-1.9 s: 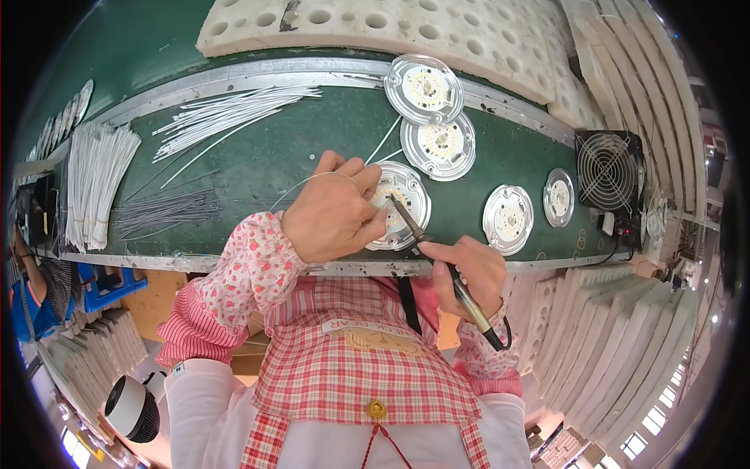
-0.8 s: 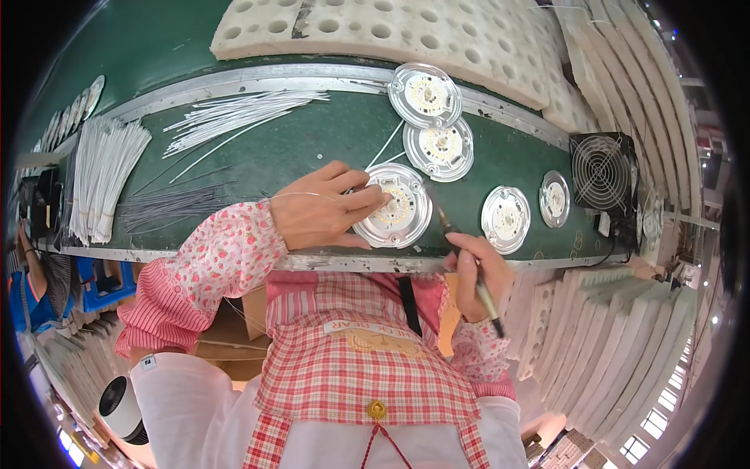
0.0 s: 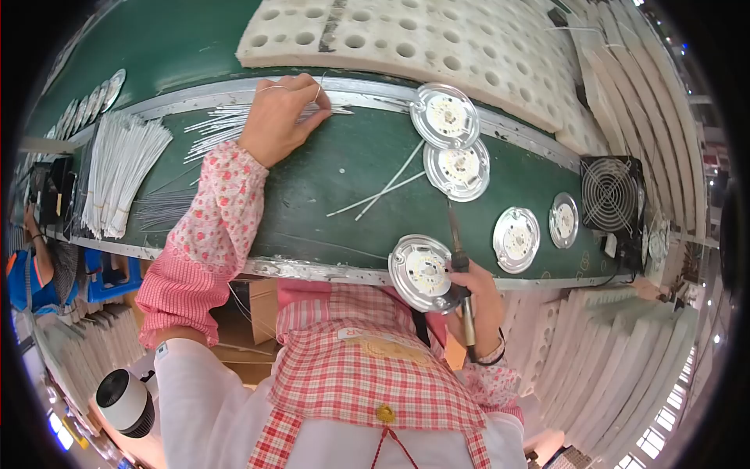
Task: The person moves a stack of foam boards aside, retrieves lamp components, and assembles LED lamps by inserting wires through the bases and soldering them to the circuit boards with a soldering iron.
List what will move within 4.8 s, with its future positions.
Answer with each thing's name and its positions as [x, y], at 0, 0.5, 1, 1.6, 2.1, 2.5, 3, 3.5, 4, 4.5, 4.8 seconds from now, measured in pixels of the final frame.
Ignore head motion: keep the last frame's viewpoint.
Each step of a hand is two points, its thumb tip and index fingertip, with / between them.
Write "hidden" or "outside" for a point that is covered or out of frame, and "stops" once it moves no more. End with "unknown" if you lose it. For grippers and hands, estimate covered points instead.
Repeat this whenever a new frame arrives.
soldering iron: [462, 281] [486, 249] [489, 241] [483, 236] [467, 216] [459, 226] [472, 282] [456, 282] [465, 276] [502, 178] [493, 145]
thin solder wire: [277, 87] [283, 100] [377, 182] [362, 184] [345, 189] [351, 192] [357, 185] [361, 182] [336, 209] [347, 194] [343, 170]
round LED lamp base: [427, 273] [450, 224] [455, 214] [439, 223] [424, 224] [419, 225] stops
round LED lamp base: [457, 166] [457, 166] [457, 166] [457, 166] [457, 166] [457, 166] [457, 166] [457, 166] [457, 166] [457, 166] [437, 171]
white lead wire: hidden [266, 124] [358, 184] [339, 198] [319, 220] [318, 204] [305, 210] [306, 211] [305, 211] [302, 210] [312, 171]
left hand: [324, 114]/[322, 103] [328, 121]/[325, 116] [436, 213]/[440, 205] [418, 222]/[424, 209] [415, 213]/[413, 213] [423, 215]/[405, 199] [402, 234]/[381, 233] [408, 230]/[384, 229] [379, 232]/[409, 211] [392, 239]/[414, 206] [399, 235]/[399, 182]
right hand: [435, 298]/[451, 268] [464, 251]/[478, 235] [466, 236]/[484, 216] [419, 268]/[472, 201] [412, 247]/[465, 185] [408, 248]/[456, 197] [462, 273]/[460, 254] [454, 276]/[443, 263] [464, 270]/[454, 257] [465, 173]/[512, 147] [449, 147]/[505, 112]

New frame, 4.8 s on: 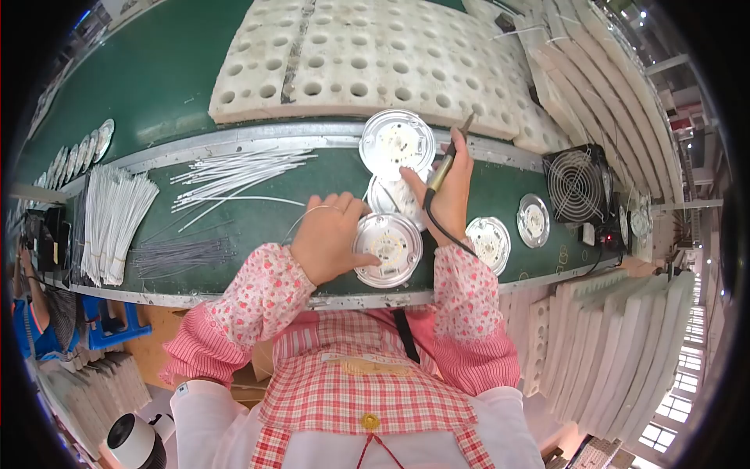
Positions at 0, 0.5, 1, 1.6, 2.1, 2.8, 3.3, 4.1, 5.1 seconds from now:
soldering iron: [445, 164] [468, 5] outside [482, 19] [646, 248] [476, 294] [472, 228] [450, 226] [441, 238]
thin solder wire: [313, 209] hidden hidden hidden hidden hidden [197, 247] [289, 219] [327, 233]
round LED lamp base: [386, 250] [350, 60] [365, 7] [373, 1] [385, 3] [385, 3] [385, 3] hidden hidden
round LED lamp base: [397, 143] [422, 25] [432, 4] [431, 9] [433, 12] [433, 12] [433, 12] hidden hidden
round LED lamp base: [398, 197] [465, 61] [467, 20] [470, 22] [476, 28] stops
round LED lamp base: [487, 245] [487, 245] [487, 245] [487, 245] [487, 245] [487, 245] [454, 221] [419, 232] [416, 251]
white lead wire: [284, 213] [297, 136] hidden hidden [370, 17] [370, 17] hidden hidden hidden
gray lead wire: hidden hidden hidden hidden hidden hidden hidden [360, 221] [407, 212]
left hand: [371, 260]/[363, 213] [343, 61]/[334, 52] [363, 5]/outside [426, 14]/outside [493, 163]/[501, 149] [428, 293]/[432, 278] [246, 238]/[244, 234] [347, 231]/[356, 220] [398, 249]/[403, 239]
right hand: [405, 173]/[452, 131] [451, 30]/outside outside [473, 36]/[476, 6] [634, 233]/[645, 208] [458, 302]/[466, 283] [455, 241]/[463, 222] [397, 269]/[437, 202] [403, 298]/[429, 215]

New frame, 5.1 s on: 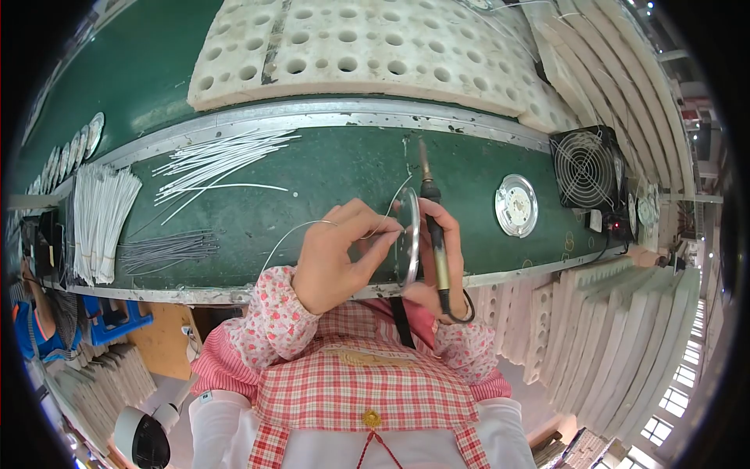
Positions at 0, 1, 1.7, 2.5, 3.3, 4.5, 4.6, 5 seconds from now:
soldering iron: [435, 226] [457, 259] [451, 247] [451, 243] [426, 287] [439, 241] [433, 242] [431, 203]
thin solder wire: [307, 223] [280, 215] [296, 216] [298, 244] [221, 188] [323, 236] [319, 216] [313, 209]
round LED lamp base: [409, 238] [383, 217] [382, 218] [382, 218] [406, 282] [418, 229] [406, 234] [399, 218]
gray lead wire: [396, 197] hidden hidden [265, 255] [312, 278] [369, 173] [384, 179] [395, 135]
white lead wire: hidden hidden hidden hidden [266, 194] [300, 260] [298, 259] [288, 257]
left hand: [387, 239]/[392, 227] [353, 234]/[341, 242] [365, 238]/[355, 241] [345, 239]/[374, 213] [269, 199]/[270, 186] [395, 238]/[403, 229] [383, 235]/[390, 224] [382, 219]/[378, 217]
right hand: [391, 294]/[423, 200] [443, 251]/[435, 236] [444, 243]/[430, 233] [449, 235]/[433, 229] [394, 319]/[413, 282] [397, 256]/[423, 221] [384, 271]/[422, 212] [377, 260]/[425, 172]

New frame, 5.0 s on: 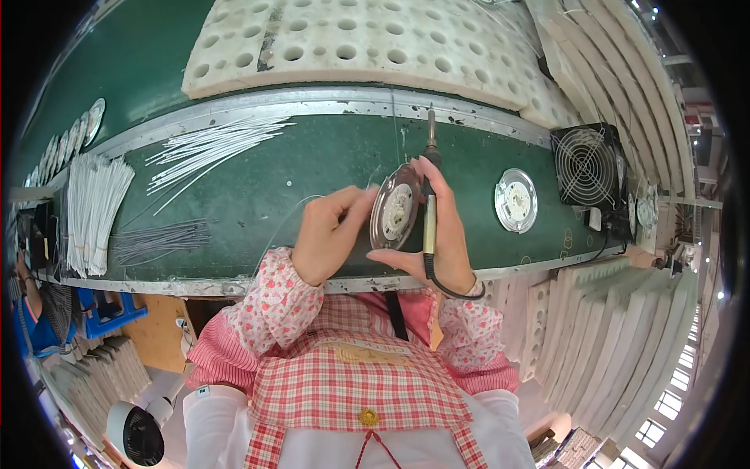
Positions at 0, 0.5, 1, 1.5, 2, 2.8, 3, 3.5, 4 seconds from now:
soldering iron: [430, 193] [425, 218] [447, 268] [455, 253] [455, 256] [454, 255] [447, 204] [467, 204] [500, 225]
thin solder wire: [307, 198] [305, 190] [306, 196] [311, 197] [315, 195] [301, 225] [301, 228] [302, 228] [373, 116]
round LED lamp base: [396, 209] [385, 218] [384, 217] [387, 214] [388, 212] [388, 213] [387, 213] [386, 216] [433, 141]
round LED lamp base: [516, 200] [516, 200] [516, 200] [516, 200] [516, 200] [516, 200] [516, 200] [516, 200] [482, 209]
gray lead wire: [394, 123] [404, 149] [458, 201] [459, 197] [458, 194] [459, 191] [474, 185] hidden hidden
white lead wire: [280, 248] [268, 245] hidden hidden hidden hidden hidden hidden [350, 127]
left hand: [378, 210]/[374, 208] [378, 199]/[365, 184] [369, 230]/[359, 230] [376, 226]/[363, 227] [377, 226]/[363, 228] [353, 231]/[382, 202] [352, 233]/[380, 203] [366, 251]/[385, 206] [421, 173]/[433, 134]
right hand: [372, 252]/[424, 162] [380, 247]/[423, 187] [438, 260]/[428, 247] [455, 243]/[439, 235] [458, 250]/[443, 240] [457, 244]/[444, 233] [417, 210]/[436, 180] [442, 201]/[461, 174] [468, 240]/[498, 208]

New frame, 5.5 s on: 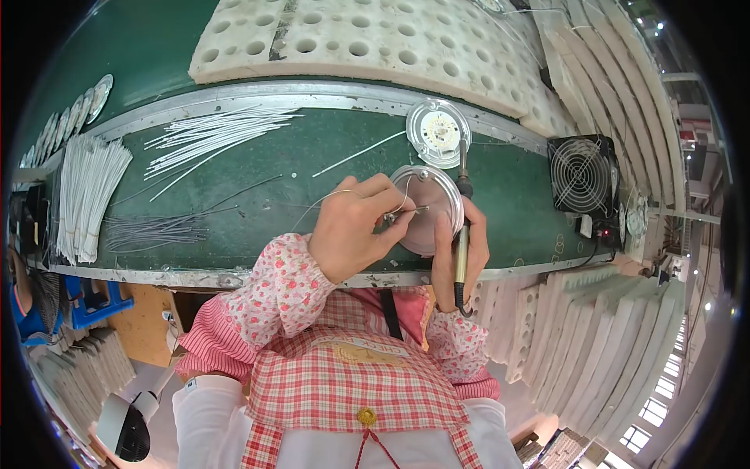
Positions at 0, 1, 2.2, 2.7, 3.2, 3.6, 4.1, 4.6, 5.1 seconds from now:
soldering iron: [463, 223] [440, 215] [409, 211] [436, 272] [429, 277] [427, 277] [427, 283] [414, 245] [442, 261]
thin solder wire: [330, 193] [310, 188] [300, 190] [294, 201] [303, 196] [310, 192] [284, 234] [246, 166] [216, 103]
round LED lamp base: [424, 210] [401, 217] [376, 219] [372, 224] [372, 224] [373, 223] [372, 224] [381, 242] [413, 239]
gray lead wire: [412, 210] [374, 206] hidden hidden hidden hidden hidden hidden hidden
left hand: [404, 217]/[408, 209] [378, 221]/[385, 208] [381, 218]/[355, 207] [352, 237]/[342, 237] [356, 235]/[339, 233] [358, 235]/[342, 231] [332, 241]/[364, 217] [303, 170]/[309, 152] [258, 109]/[256, 101]
right hand: [440, 215]/[454, 198] [375, 267]/[427, 189] [356, 251]/[404, 185] [422, 265]/[420, 249] [420, 267]/[412, 255] [421, 267]/[410, 255] [423, 273]/[411, 259] [368, 281]/[404, 223] [421, 271]/[430, 244]

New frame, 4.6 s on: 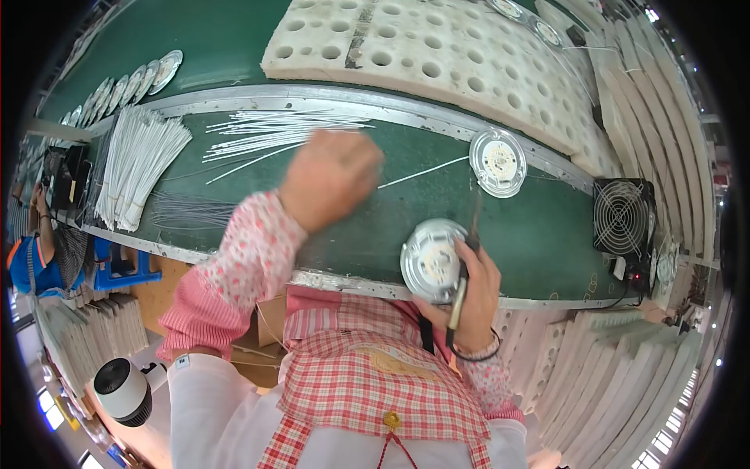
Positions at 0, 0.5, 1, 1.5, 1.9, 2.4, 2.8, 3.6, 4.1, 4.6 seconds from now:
soldering iron: [465, 267] [489, 286] [507, 255] [502, 257] [480, 266] [485, 220] [473, 236] [445, 257] [470, 257] [479, 300]
thin solder wire: [315, 168] [290, 100] [409, 189] [408, 202] [389, 210] [361, 201] [365, 205] [372, 211] [349, 221] [345, 225]
round LED lamp base: [436, 260] [466, 261] [479, 226] [476, 228] [473, 238] [449, 228] [438, 236] [432, 239] [429, 244] [428, 244]
gray lead wire: hidden hidden [434, 140] [436, 143] [461, 159] [480, 152] [478, 166] [472, 195] stops
white lead wire: hidden [310, 116] [370, 200] [369, 209] [341, 252] hidden hidden [329, 215] [325, 214] [321, 214]
left hand: [371, 181]/[379, 165] [332, 114]/[331, 105] [461, 227]/[471, 216] [461, 231]/[467, 223] [449, 242]/[458, 232] [431, 226]/[436, 215] [434, 231]/[427, 221] [414, 251]/[412, 236] [405, 263]/[395, 250] [403, 256]/[399, 255]
right hand: [416, 295]/[460, 246] [468, 293]/[480, 268] [489, 245]/[504, 223] [480, 249]/[501, 225] [448, 267]/[476, 238] [423, 270]/[482, 188] [408, 267]/[479, 206] [429, 277]/[430, 265] [455, 276]/[458, 266] [477, 296]/[469, 280]

